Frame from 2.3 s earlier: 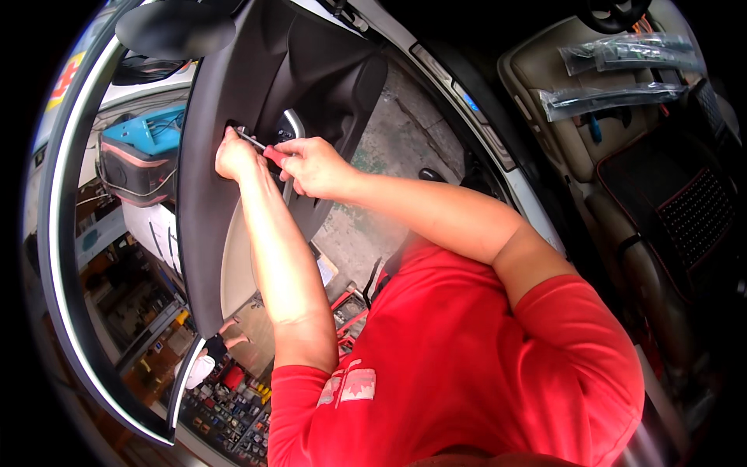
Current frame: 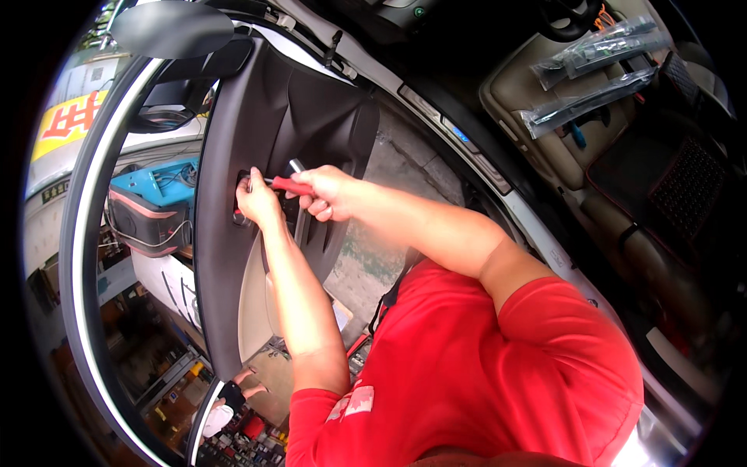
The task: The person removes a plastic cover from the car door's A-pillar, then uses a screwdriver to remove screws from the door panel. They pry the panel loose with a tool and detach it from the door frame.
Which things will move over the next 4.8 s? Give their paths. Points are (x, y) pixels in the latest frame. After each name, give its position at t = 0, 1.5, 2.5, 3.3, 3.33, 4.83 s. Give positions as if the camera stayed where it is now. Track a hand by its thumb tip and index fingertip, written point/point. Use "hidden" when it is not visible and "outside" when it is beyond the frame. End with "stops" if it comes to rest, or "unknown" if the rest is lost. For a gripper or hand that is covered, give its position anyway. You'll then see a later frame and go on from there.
left hand: (254, 166)/(254, 173) (254, 173)/(250, 174) (248, 174)/(246, 174) (245, 169)/(243, 170) (245, 167)/(241, 169) (275, 201)/(251, 194)
right hand: (293, 182)/(294, 192) (292, 179)/(289, 185) (282, 202)/(282, 192) (293, 195)/(301, 201) (303, 199)/(313, 202) (617, 113)/(617, 119)

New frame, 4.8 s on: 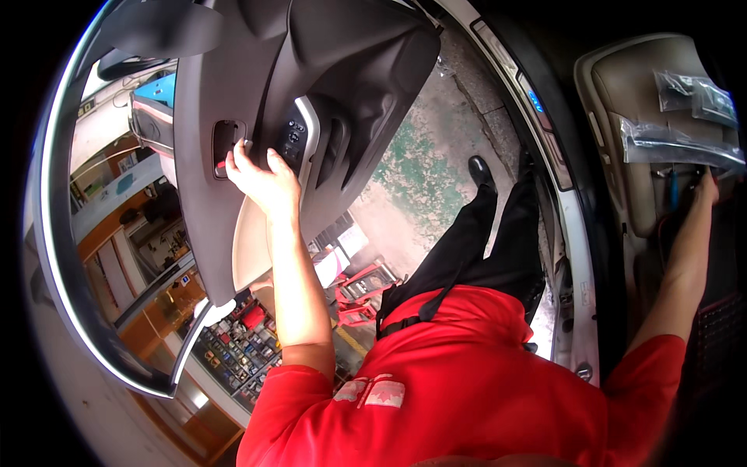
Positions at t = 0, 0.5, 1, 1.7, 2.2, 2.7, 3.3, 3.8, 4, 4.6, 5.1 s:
red-handled screwdriver: hidden (563, 139) (268, 152) (304, 100) (225, 121) (218, 124) (219, 101) (234, 112) (228, 114) (240, 119) (227, 140)
dark plastic trim cover: hidden (573, 129) (259, 139) (281, 136) (229, 142) (228, 142) (232, 134) (237, 138) (231, 140) (233, 138) (232, 151)
silver door handle lever: (244, 146) (251, 151) (243, 150) (256, 149) (248, 153) (250, 151) (251, 149) (252, 145) (255, 146) (260, 147) (256, 153)
left hand: (270, 151)/(240, 142) (268, 157)/(254, 144) (254, 161)/(256, 142) (262, 159)/(254, 141) (262, 163)/(246, 147) (266, 162)/(246, 144) (274, 157)/(247, 143) (277, 159)/(244, 142) (274, 157)/(247, 144) (280, 151)/(251, 145) (265, 164)/(251, 147)
right hand: (710, 168)/(707, 173) (565, 146)/(576, 146) (279, 147)/(260, 140) (291, 131)/(291, 116) (232, 136)/(239, 127) (226, 135)/(232, 124) (224, 122)/(238, 99) (236, 128)/(247, 88) (236, 125)/(221, 72) (238, 124)/(232, 72) (236, 140)/(236, 126)

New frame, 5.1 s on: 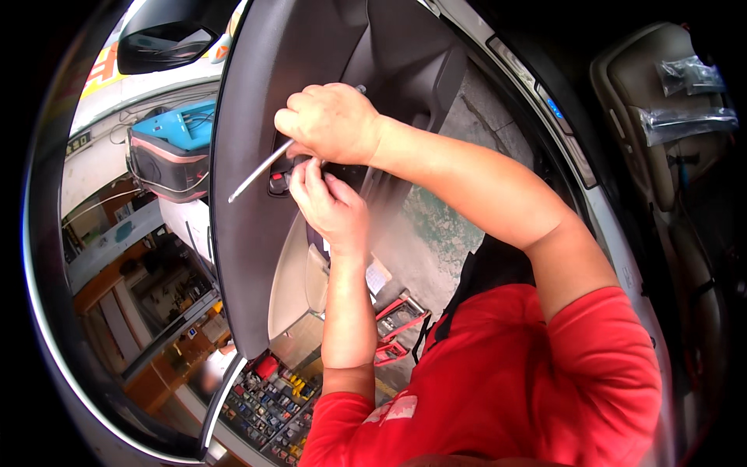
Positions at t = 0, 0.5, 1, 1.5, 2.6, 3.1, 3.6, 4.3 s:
red-handled screwdriver: (286, 146) (268, 165) (258, 166) (293, 121) (329, 133) stops
dark plastic trim cover: (289, 161) (287, 155) (285, 148) (282, 141) (282, 141) (283, 132) (280, 133) (282, 141)
silver door handle lever: (320, 165) (312, 160) (304, 156) (297, 152) (305, 167) (303, 162) (302, 168) (302, 168)
left hand: (330, 178)/(315, 156) (333, 180)/(319, 157) (335, 176)/(318, 153) (310, 181)/(298, 163) (284, 162)/(243, 131) (284, 140)/(248, 82) (277, 142)/(238, 80) (268, 169)/(248, 102)
right hand: (295, 148)/(301, 128) (261, 141)/(234, 130) (256, 139)/(235, 126) (290, 114)/(290, 95) (310, 158)/(317, 159) (306, 161)/(310, 164) (306, 161)/(312, 164) (306, 153)/(311, 155)

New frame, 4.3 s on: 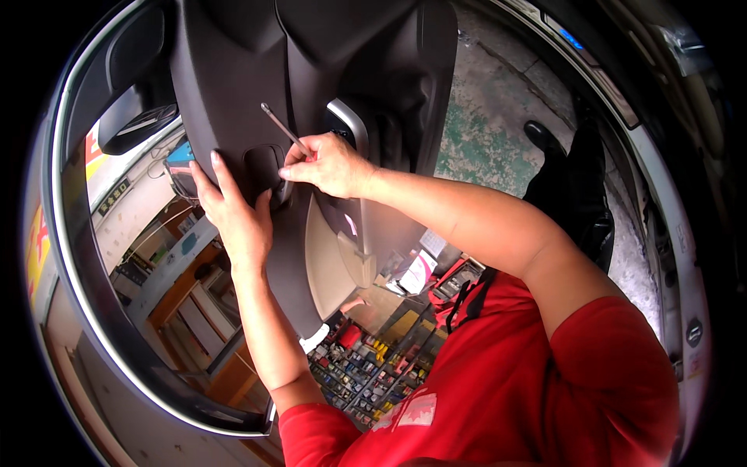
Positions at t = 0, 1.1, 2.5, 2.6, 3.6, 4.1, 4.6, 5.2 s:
red-handled screwdriver: (298, 141) (301, 144) (342, 102) (331, 104) (293, 110) (327, 86) (323, 88) (288, 132)
dark plastic trim cover: (261, 167) (261, 163) (293, 133) (291, 143) (274, 159) (316, 123) (294, 136) (273, 169)
left hand: (262, 191)/(215, 152) (265, 202)/(259, 174) (335, 172)/(287, 165) (333, 172)/(288, 168) (326, 179)/(296, 176) (328, 173)/(300, 167) (329, 172)/(298, 167) (325, 172)/(294, 170)
right hand: (282, 173)/(292, 169) (285, 167)/(296, 172) (312, 127)/(323, 129) (306, 130)/(313, 124) (283, 133)/(281, 124) (312, 104)/(305, 101) (302, 120)/(301, 109) (283, 148)/(274, 138)

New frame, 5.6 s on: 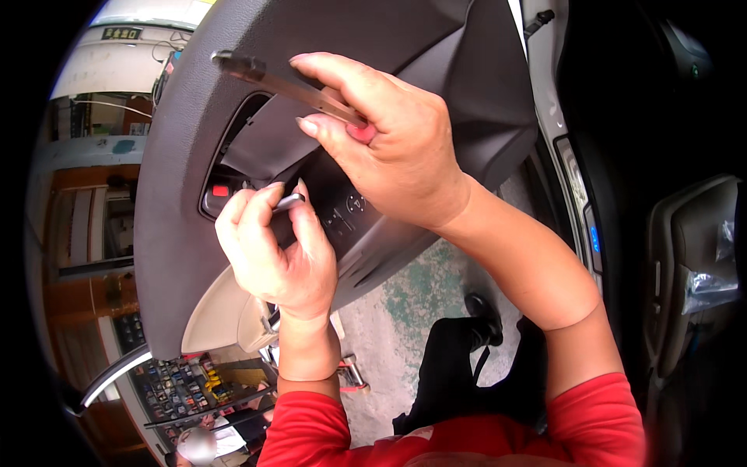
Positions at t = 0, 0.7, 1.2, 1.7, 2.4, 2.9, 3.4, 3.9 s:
red-handled screwdriver: (338, 113) (251, 66) (218, 75) (192, 119) (172, 95) (300, 44) (170, 108) (166, 94)
dark plastic trim cover: (271, 138) (240, 130) (234, 126) (228, 137) (225, 131) (220, 159) (216, 146) (218, 142)
silver door handle lever: (286, 202) (274, 183) (273, 170) (268, 170) (273, 155) (255, 185) (265, 160) (275, 147)
left hand: (295, 192)/(272, 179) (278, 186)/(262, 180) (267, 173)/(256, 165) (264, 174)/(246, 161) (262, 167)/(243, 156) (254, 193)/(238, 177) (268, 182)/(241, 159) (275, 174)/(247, 157)
right hand: (317, 124)/(311, 78) (251, 100)/(249, 70) (249, 107)/(243, 77) (238, 109)/(234, 92) (227, 104)/(212, 70) (206, 100)/(178, 63) (231, 119)/(177, 61) (228, 110)/(176, 32)

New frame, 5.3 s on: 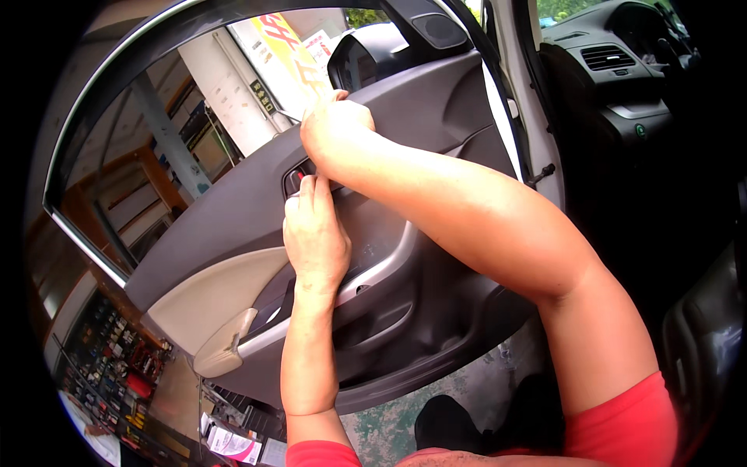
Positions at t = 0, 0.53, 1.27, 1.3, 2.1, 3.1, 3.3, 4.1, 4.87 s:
red-handled screwdriver: (296, 118) (329, 96) (391, 61) (381, 76) (397, 185) (365, 141) (361, 173) (358, 132) (299, 142)
dark plastic trim cover: (313, 167) (319, 167) (329, 157) (328, 155) (329, 159) (335, 152) stops
left hand: (326, 212)/(322, 176) (273, 167)/(243, 130) (299, 171)/(277, 140) (299, 170)/(277, 137) (302, 164)/(285, 143) (302, 158)/(286, 140) (304, 159)/(289, 137) (318, 158)/(283, 127) (324, 157)/(292, 125)
right hand: (336, 165)/(323, 110) (322, 160)/(316, 120) (362, 69)/(368, 74) (362, 84)/(369, 86) (347, 163)/(362, 174) (385, 145)/(387, 144) (401, 166)/(394, 162) (282, 42)/(291, 69) (280, 128)/(285, 137)

